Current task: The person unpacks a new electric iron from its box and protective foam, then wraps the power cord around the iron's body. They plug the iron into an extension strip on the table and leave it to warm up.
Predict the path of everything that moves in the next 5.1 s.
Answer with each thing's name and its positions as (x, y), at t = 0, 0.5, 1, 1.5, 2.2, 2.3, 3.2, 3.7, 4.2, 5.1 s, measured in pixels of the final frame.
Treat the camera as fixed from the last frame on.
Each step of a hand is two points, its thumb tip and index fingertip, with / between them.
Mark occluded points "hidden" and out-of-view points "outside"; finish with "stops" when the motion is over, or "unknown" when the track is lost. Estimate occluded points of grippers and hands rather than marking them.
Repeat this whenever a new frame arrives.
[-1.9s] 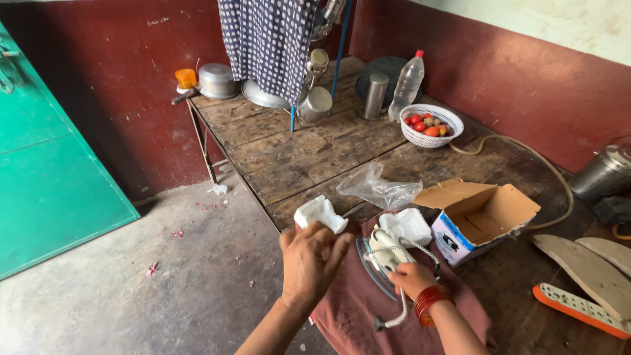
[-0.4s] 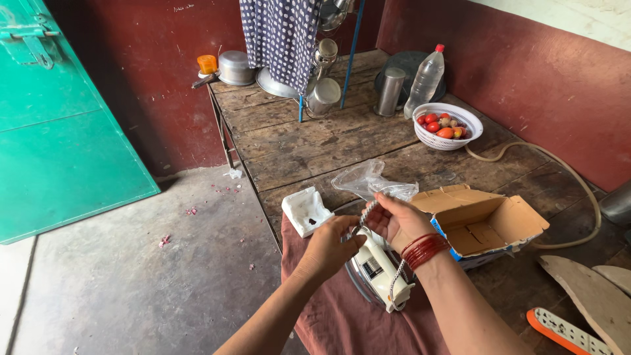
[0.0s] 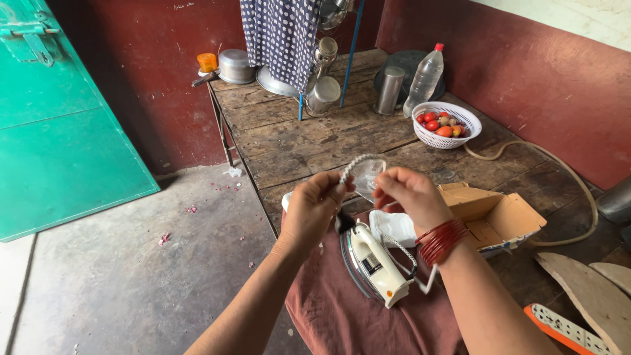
braided power cord with black plug: (361, 161) (364, 182) (358, 196) (348, 193) (342, 193) (343, 195) (350, 200) (364, 199) (376, 198) (392, 193)
left hand: (344, 187)/(351, 181) (346, 204)/(352, 196) (349, 203)/(352, 196) (339, 200)/(341, 193) (330, 195)/(335, 189) (331, 195)/(335, 189) (339, 198)/(343, 192) (345, 199)/(350, 195) (355, 236)/(363, 219) (350, 240)/(349, 230)
right hand: (384, 181)/(380, 188) (391, 209)/(391, 207) (367, 194)/(363, 185) (363, 194)/(357, 189) (352, 201)/(341, 198) (351, 204)/(341, 198) (340, 223)/(345, 198) (357, 215)/(359, 190) (370, 207)/(366, 192) (390, 197)/(385, 179)

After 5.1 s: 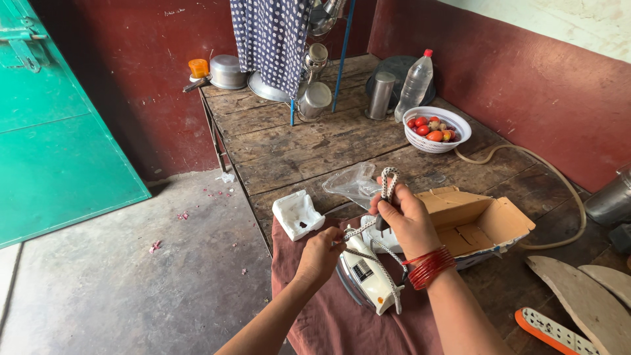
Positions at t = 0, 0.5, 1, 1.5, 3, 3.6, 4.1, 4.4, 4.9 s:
braided power cord with black plug: (384, 197) (386, 208) (369, 221) (357, 231) (354, 227) (358, 225) (368, 219) (383, 208) (399, 201)
left hand: (343, 245)/(342, 235) (336, 233)/(339, 228) (341, 222)/(337, 219) (346, 217)/(339, 217) (347, 221)/(341, 211) (352, 220)/(343, 215) (357, 220)/(355, 211) (364, 226)/(365, 214) (370, 226)/(368, 216)
right hand: (381, 202)/(376, 183) (388, 214)/(386, 194) (374, 230)/(372, 213) (371, 230)/(362, 213) (355, 228)/(348, 219) (344, 238)/(357, 217) (357, 228)/(363, 215) (372, 214)/(379, 204) (393, 198)/(393, 196)

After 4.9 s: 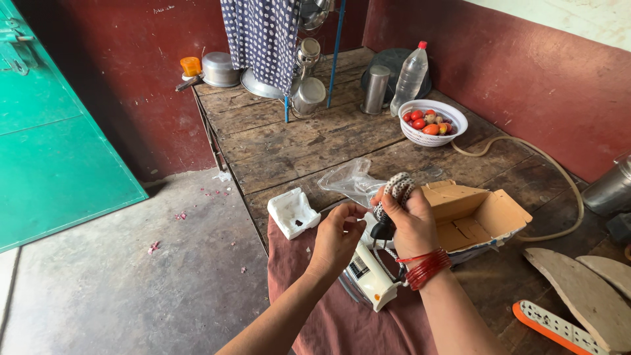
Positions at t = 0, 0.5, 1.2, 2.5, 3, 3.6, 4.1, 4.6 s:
braided power cord with black plug: (392, 196) (390, 201) (380, 203) (413, 197) (431, 195) (383, 221) (370, 226) (365, 228)
left hand: (365, 222)/(362, 212) (367, 220)/(363, 214) (359, 224)/(359, 217) (365, 240)/(359, 234) (353, 240)/(350, 231) (351, 229)/(346, 223) (352, 223)/(347, 219) (351, 222)/(350, 217)
right hand: (386, 194)/(386, 191) (395, 199)/(389, 193) (372, 209)/(369, 197) (407, 191)/(403, 189) (418, 188)/(414, 192) (371, 222)/(368, 213) (359, 232)/(356, 215) (358, 233)/(351, 225)

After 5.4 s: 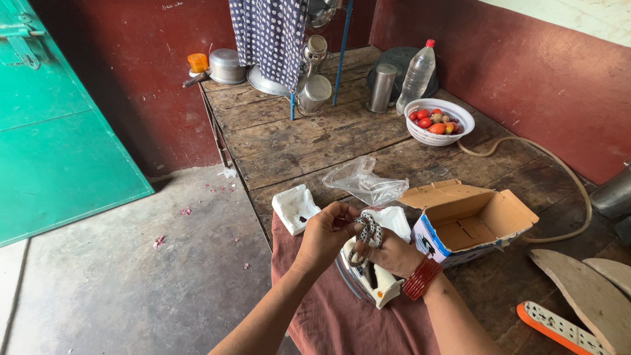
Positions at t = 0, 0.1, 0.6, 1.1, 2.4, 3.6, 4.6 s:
braided power cord with black plug: (366, 236) (368, 235) (359, 240) (343, 242) (336, 241) (337, 221) (367, 221)
left hand: (360, 226)/(357, 216) (362, 228)/(357, 215) (348, 243)/(369, 222) (335, 246)/(342, 231) (328, 250)/(321, 239) (326, 234)/(321, 233) (362, 249)/(359, 243)
right hand: (357, 249)/(352, 241) (351, 255)/(349, 238) (355, 254)/(352, 247) (341, 260)/(345, 249) (343, 251)/(328, 216) (373, 226)/(372, 232) (361, 229)/(354, 222)

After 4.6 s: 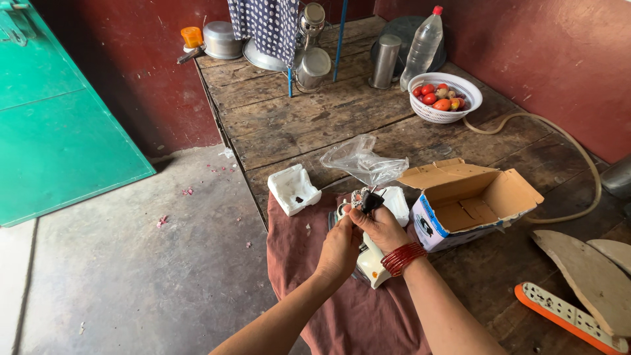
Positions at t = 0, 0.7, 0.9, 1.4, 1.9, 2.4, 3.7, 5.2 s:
braided power cord with black plug: (363, 201) (365, 202) (370, 200) (362, 205) (351, 216) (341, 220) (347, 228) (379, 207)
left hand: (357, 230)/(355, 224) (371, 238)/(357, 231) (369, 236)/(360, 224) (356, 222)/(343, 192) (360, 232)/(355, 196) (351, 233)/(344, 209) (336, 234)/(338, 216) (358, 213)/(358, 203)
right hand: (356, 210)/(350, 203) (355, 210)/(354, 208) (360, 208)/(359, 205) (356, 217)/(360, 200) (353, 231)/(357, 193) (342, 238)/(360, 185) (342, 252)/(353, 198) (398, 218)/(390, 224)

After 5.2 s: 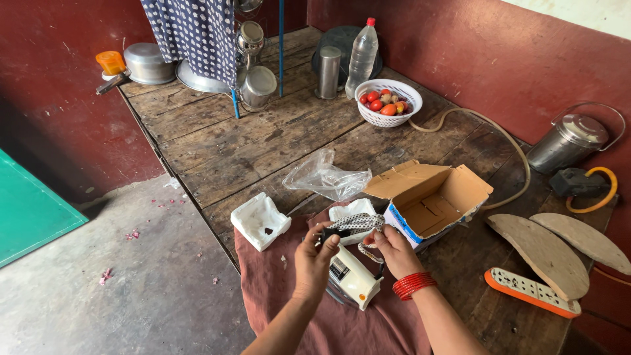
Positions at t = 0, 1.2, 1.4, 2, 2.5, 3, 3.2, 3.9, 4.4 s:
braided power cord with black plug: (356, 226) (377, 235) (376, 236) (385, 236) (397, 240) (390, 239) (380, 240) (363, 248) (364, 256)
left hand: (339, 237)/(336, 226) (377, 276)/(364, 241) (379, 280)/(364, 242) (366, 281)/(372, 249) (376, 273)/(374, 261) (377, 255)/(373, 258) (366, 248)/(370, 258) (352, 261)/(358, 225) (358, 263)/(357, 249)
right hand: (376, 232)/(369, 238) (381, 228)/(370, 227) (376, 230)/(370, 225) (376, 238)/(375, 228) (391, 233)/(392, 232) (383, 240)/(384, 225) (377, 250)/(379, 228) (364, 261)/(361, 234) (367, 264)/(358, 243)

